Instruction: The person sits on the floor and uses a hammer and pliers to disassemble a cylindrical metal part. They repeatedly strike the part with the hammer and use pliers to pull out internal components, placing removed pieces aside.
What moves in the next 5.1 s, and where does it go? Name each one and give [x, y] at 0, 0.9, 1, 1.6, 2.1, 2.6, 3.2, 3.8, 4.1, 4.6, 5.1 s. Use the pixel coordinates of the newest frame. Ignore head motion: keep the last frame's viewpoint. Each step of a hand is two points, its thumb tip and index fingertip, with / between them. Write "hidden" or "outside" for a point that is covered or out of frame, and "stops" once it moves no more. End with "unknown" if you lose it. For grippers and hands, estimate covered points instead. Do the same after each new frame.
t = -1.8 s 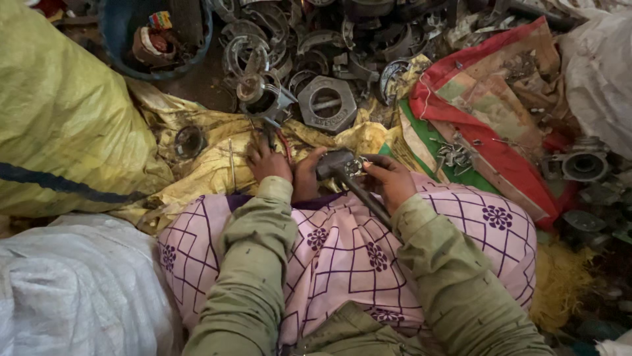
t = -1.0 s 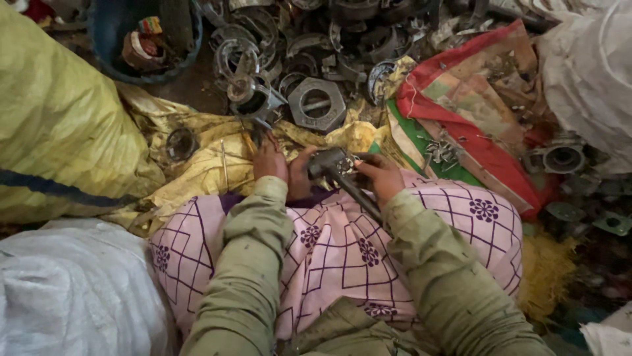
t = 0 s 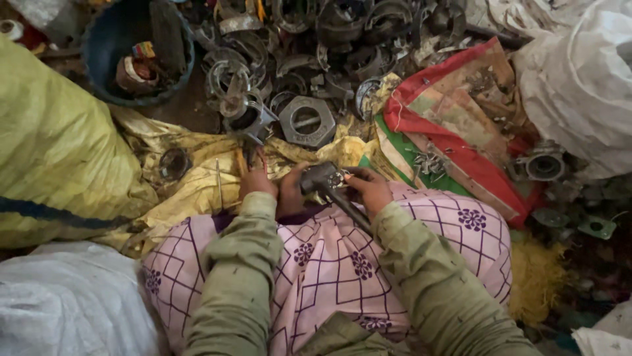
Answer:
dark metal hammer: [336, 197] [336, 197] [336, 197] [336, 197] [336, 197] [336, 197] [336, 197] [341, 197] [343, 198] [324, 181] [336, 201]
red-handled pliers: [255, 155] [226, 170] [216, 168] [287, 166] [321, 186] [335, 184] [336, 182] [304, 161] [313, 166] stops
small round metal part: [339, 179] [337, 176] [339, 176] [361, 159] [373, 148] [367, 150] [371, 156] [316, 128] [323, 141] stops
left hand: [268, 179]/[264, 179] [226, 175]/[219, 187] [206, 178]/[206, 184] [296, 169]/[301, 168] [325, 210]/[324, 188] [340, 204]/[338, 188] [339, 203]/[336, 187] [317, 167]/[310, 160] [320, 164]/[305, 160] [318, 173]/[310, 164] [314, 181]/[312, 171]
right hand: [348, 177]/[345, 171] [345, 177]/[342, 169] [348, 177]/[343, 166] [372, 161]/[368, 148] [384, 156]/[384, 139] [382, 160]/[381, 143] [384, 160]/[379, 149] [359, 197]/[365, 196] [363, 195]/[366, 195] [363, 173]/[349, 181] [343, 204]/[352, 209]

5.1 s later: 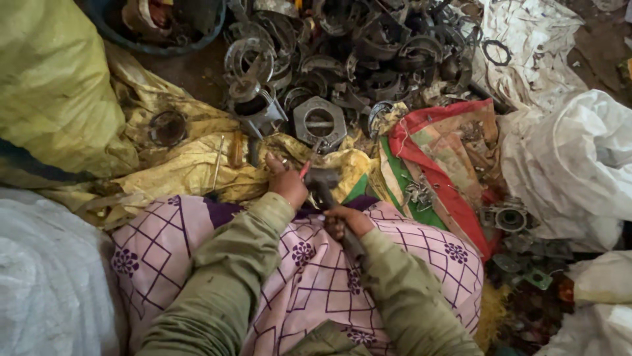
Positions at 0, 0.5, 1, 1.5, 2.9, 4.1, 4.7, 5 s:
dark metal hammer: [333, 209] [400, 137] [364, 158] [338, 156] [510, 100] [342, 154] [563, 124] [342, 154]
right hand: [326, 212]/[334, 219] [377, 183]/[399, 157] [355, 193]/[372, 164] [339, 182]/[352, 160] [453, 185]/[464, 160] [353, 177]/[353, 175] [524, 183]/[508, 169] [355, 171]/[356, 176]

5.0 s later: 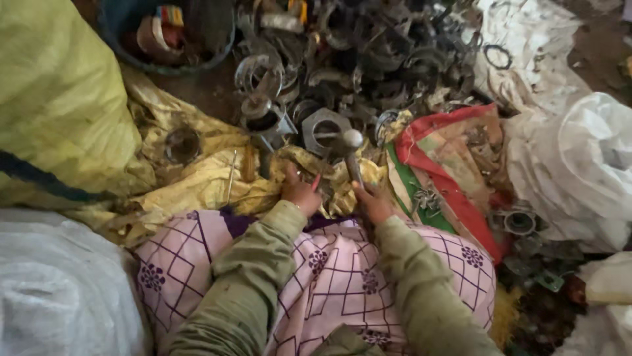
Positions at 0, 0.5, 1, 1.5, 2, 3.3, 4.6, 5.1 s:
dark metal hammer: [353, 165] [372, 211] [368, 210] [369, 209] [367, 208] [395, 173] [356, 244] [352, 240]
red-handled pliers: [317, 180] [325, 174] [321, 171] [312, 166] [309, 174] [312, 174] [297, 181] [307, 182]
small round metal part: [336, 154] [342, 152] [340, 152] [329, 144] [323, 148] [334, 152] hidden [341, 158]
left hand: [320, 192]/[310, 178] [322, 188]/[311, 170] [314, 181]/[304, 166] [300, 177]/[298, 170] [302, 190]/[296, 173] [304, 186]/[289, 163] [296, 192]/[286, 168] [304, 200]/[296, 165]
right hand: [364, 179]/[364, 184] [359, 207]/[363, 218] [353, 208]/[359, 215] [355, 209]/[359, 214] [356, 211]/[362, 219] [388, 197]/[385, 199] [348, 235]/[356, 239] [333, 153]/[340, 143]

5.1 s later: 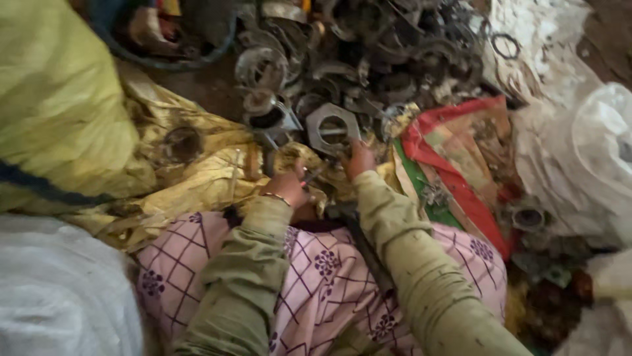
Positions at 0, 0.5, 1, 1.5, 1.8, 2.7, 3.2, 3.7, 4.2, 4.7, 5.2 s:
red-handled pliers: [310, 178] [302, 176] [339, 202] [323, 193] [318, 198] [304, 211] stops
cylindrical metal motor housing: [270, 117] [270, 117] [270, 117] [270, 117] [270, 117] [260, 118] [264, 125] [279, 128] [265, 116] [286, 139] [274, 138]
left hand: [308, 196]/[299, 161] [297, 188]/[301, 160] [328, 212]/[316, 207] [321, 201]/[330, 167] [314, 193]/[332, 167] [253, 110]/[218, 99] [271, 127]/[235, 112] [290, 143]/[259, 104] [209, 114]/[221, 95] [235, 111]/[274, 91] [238, 110]/[279, 93]
right hand: [337, 148]/[344, 137] [394, 178]/[413, 166] [370, 178]/[358, 181] [419, 111]/[381, 108] [380, 109]/[381, 88] [361, 188]/[354, 189] [353, 193]/[347, 196] [348, 193]/[344, 197] stops

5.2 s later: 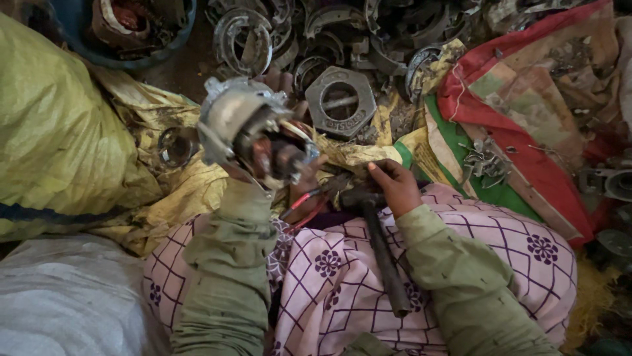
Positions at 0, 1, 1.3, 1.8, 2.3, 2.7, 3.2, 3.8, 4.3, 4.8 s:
cylindrical metal motor housing: [255, 133] [320, 135] [335, 137] [341, 141] [344, 142] [345, 145] [344, 145] [339, 139] [340, 144] [318, 113]
left hand: [216, 102]/[264, 69] [259, 122]/[304, 104] [278, 121]/[314, 108] [291, 125]/[320, 116] [291, 123]/[321, 112] [293, 125]/[322, 116] [292, 125]/[325, 117] [290, 121]/[315, 115] [290, 122]/[316, 117] [265, 111]/[295, 102]
right hand: [372, 168]/[368, 170] [387, 164]/[387, 159] [377, 166]/[375, 161] [378, 169]/[378, 159] [376, 172]/[377, 159] [374, 171]/[370, 166] [377, 175]/[382, 161] [374, 168]/[377, 164] [374, 171]/[376, 174] [371, 166]/[368, 167]

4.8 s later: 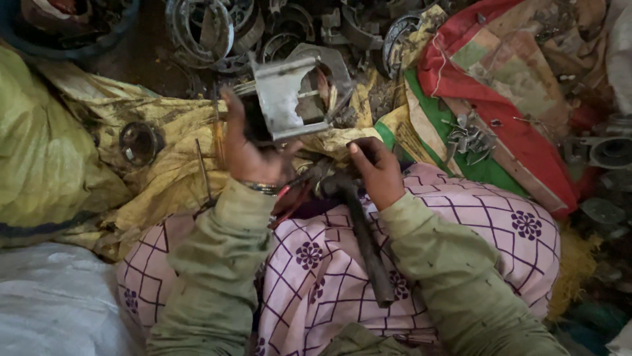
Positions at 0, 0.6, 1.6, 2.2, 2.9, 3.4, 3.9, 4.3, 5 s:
dark metal hammer: [361, 228] [361, 228] [361, 228] [361, 228] [361, 228] [361, 228] [377, 213] [384, 217] [369, 221]
cylindrical metal motor housing: [288, 97] [307, 97] [284, 82] [320, 61] [322, 50] [295, 41] [174, 119] [185, 122] [203, 93]
left hand: [228, 100]/[263, 87] [335, 130]/[283, 66] [296, 102]/[224, 49] [329, 114]/[264, 58] [341, 85]/[282, 34] [324, 85]/[257, 33] [155, 132]/[157, 108] [176, 143]/[170, 117] [241, 110]/[169, 96]
right hand: [353, 149]/[350, 150] [353, 150]/[350, 154] [347, 156]/[346, 155] [346, 157]/[344, 155] [348, 159]/[347, 159] [347, 156]/[349, 154] [362, 181]/[374, 156] [385, 193]/[389, 170] [384, 178]/[387, 159]

